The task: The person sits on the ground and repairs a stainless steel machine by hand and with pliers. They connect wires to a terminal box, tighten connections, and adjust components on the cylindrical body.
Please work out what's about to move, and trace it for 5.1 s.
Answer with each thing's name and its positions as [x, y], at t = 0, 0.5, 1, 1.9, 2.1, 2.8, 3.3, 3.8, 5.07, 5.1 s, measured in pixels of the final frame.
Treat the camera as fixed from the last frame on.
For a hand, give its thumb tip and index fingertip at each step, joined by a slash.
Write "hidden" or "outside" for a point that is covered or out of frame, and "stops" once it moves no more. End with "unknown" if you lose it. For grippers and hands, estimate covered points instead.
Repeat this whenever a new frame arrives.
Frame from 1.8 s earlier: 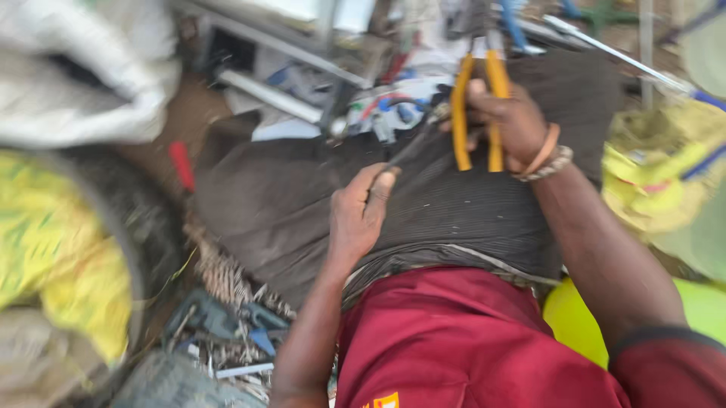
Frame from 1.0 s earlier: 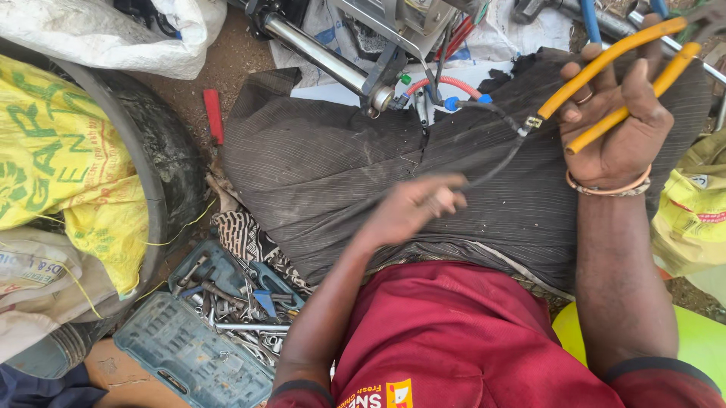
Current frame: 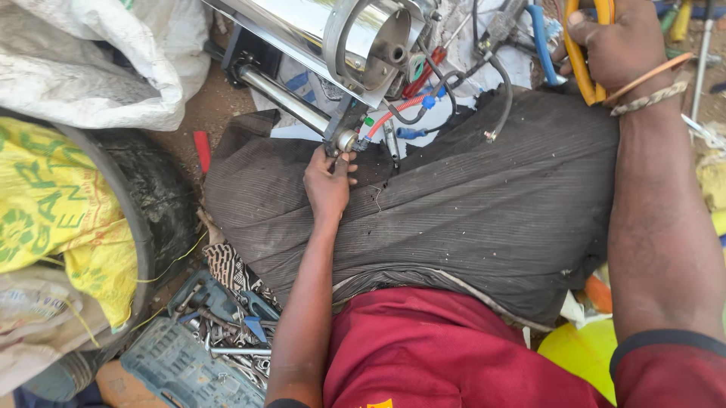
yellow-handled pliers: [585, 32] [569, 22] [554, 20] [603, 16] stops
stainless steel fogging machine: [323, 32] [324, 12] [314, 33] [290, 28] [255, 34] [243, 29] [247, 17] outside outside outside
left hand: [346, 154]/[341, 145] [347, 150]/[341, 145] [343, 150]/[336, 141] [255, 96]/[257, 96] [262, 96]/[260, 89] [260, 96]/[261, 87] [238, 90]/[252, 76] [235, 81]/[251, 61] outside outside
right hand: [576, 17]/[571, 4] [570, 16]/[567, 4] [545, 30]/[550, 19] [452, 33]/[461, 7] [362, 58]/[359, 29] [366, 53]/[367, 32] [379, 6]/outside outside outside outside

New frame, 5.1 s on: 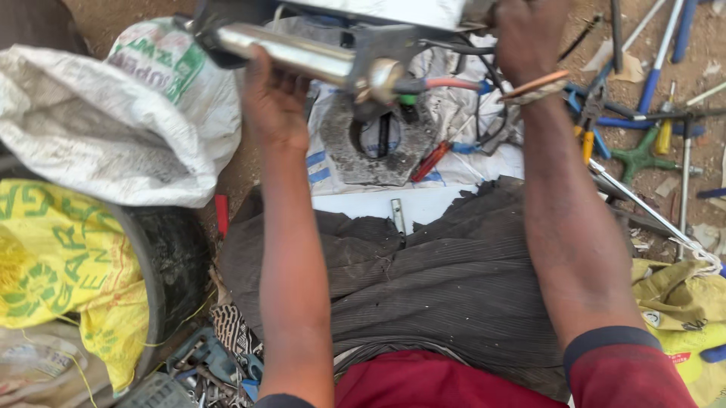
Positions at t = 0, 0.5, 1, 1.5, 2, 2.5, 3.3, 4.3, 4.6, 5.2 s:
stainless steel fogging machine: [369, 17] [363, 24] [360, 33] [424, 5] [391, 4] [345, 29] [310, 55] [368, 32] [314, 53] [306, 59]
left hand: [255, 58]/[262, 43] [248, 58]/[265, 41] [249, 70]/[235, 59] [243, 25]/[246, 23] [267, 24]/[258, 22] [211, 58]/[212, 39] [203, 104]/[223, 81] [190, 106]/[221, 86] [236, 112]/[258, 88] [237, 136]/[244, 87]
right hand: outside/[503, 7] [503, 4]/[502, 12] outside outside [515, 10]/outside [374, 113]/[403, 108] [428, 111]/[438, 80] [422, 124]/[430, 100] [410, 134]/[418, 114] [404, 140]/[414, 120]

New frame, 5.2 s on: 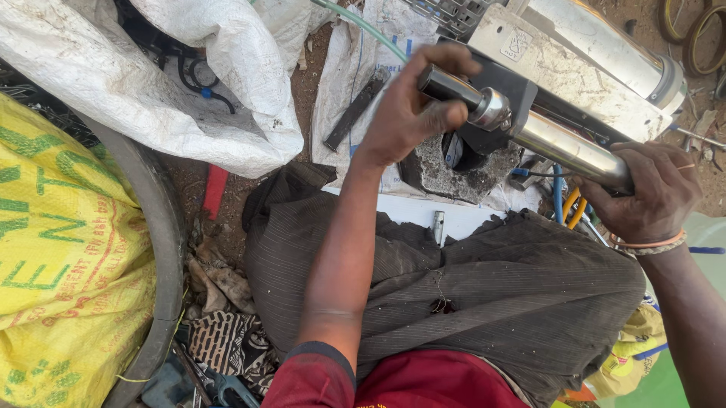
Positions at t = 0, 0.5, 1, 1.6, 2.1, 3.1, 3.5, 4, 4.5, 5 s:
stainless steel fogging machine: [561, 68] [561, 68] [563, 52] [579, 68] [595, 69] [567, 80] [549, 84] [545, 104] [518, 108] [431, 122]
left hand: [462, 129]/[474, 68] [476, 128]/[482, 78] [438, 105]/[458, 77] [440, 101]/[449, 82] [447, 113]/[446, 101] [474, 74]/[496, 59] [444, 97]/[460, 71] [410, 129]/[417, 111] [369, 182]/[391, 156] [342, 184]/[362, 156]
right hand: [578, 177]/[613, 165] [575, 172]/[608, 163] [566, 173]/[599, 157] [569, 179]/[610, 163] [567, 185]/[611, 169] [561, 184]/[587, 180] [562, 177]/[587, 167] [557, 194]/[573, 205] [509, 249]/[517, 233] [544, 268]/[564, 265]

